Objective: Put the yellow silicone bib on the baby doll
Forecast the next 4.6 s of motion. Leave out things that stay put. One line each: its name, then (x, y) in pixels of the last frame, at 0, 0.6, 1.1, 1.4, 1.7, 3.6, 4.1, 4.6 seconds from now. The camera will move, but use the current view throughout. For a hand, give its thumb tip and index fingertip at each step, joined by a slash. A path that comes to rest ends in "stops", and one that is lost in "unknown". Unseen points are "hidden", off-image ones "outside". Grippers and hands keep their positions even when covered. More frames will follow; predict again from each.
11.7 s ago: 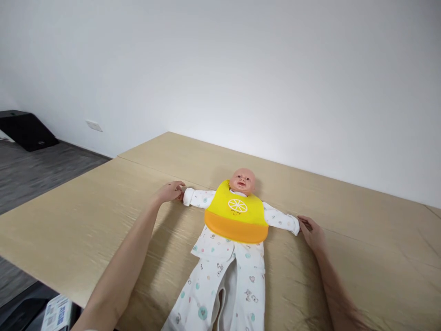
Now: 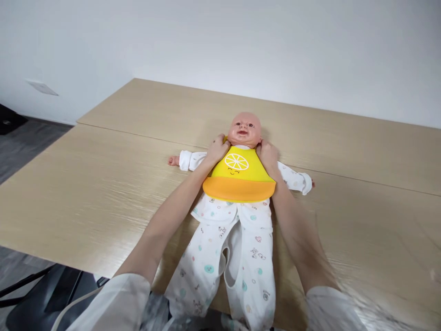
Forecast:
yellow silicone bib: (238, 173) (239, 172) (240, 173) (238, 174) (239, 174) (237, 179) stops
left hand: (227, 142)/(229, 143) (227, 142)/(228, 144) (225, 141)/(224, 144) (224, 141)/(225, 142) (224, 140)/(223, 142) (210, 160)/(211, 155) (219, 179)/(199, 183) (221, 182)/(206, 188)
right hand: (260, 145)/(258, 147) (262, 144)/(260, 148) (270, 140)/(265, 140) (268, 139)/(265, 137) (272, 139)/(277, 127) (264, 190)/(262, 184) (270, 186)/(272, 188) (277, 183)/(276, 181)

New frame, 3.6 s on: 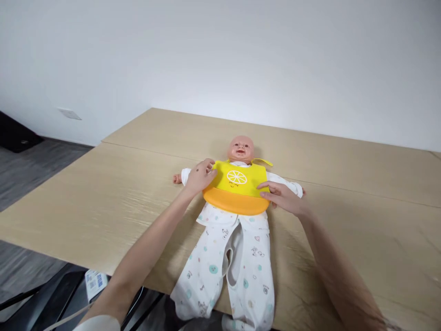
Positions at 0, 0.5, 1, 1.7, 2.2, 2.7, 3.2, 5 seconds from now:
left hand: (214, 172)/(214, 168) (222, 186)/(205, 189) (224, 189)/(211, 194) (216, 174)/(214, 176) (223, 161)/(222, 163) (221, 155)/(224, 155) (220, 152)/(223, 149) unknown
right hand: (259, 195)/(257, 191) (264, 192)/(267, 196) (269, 190)/(269, 189) (265, 195)/(268, 198) unknown

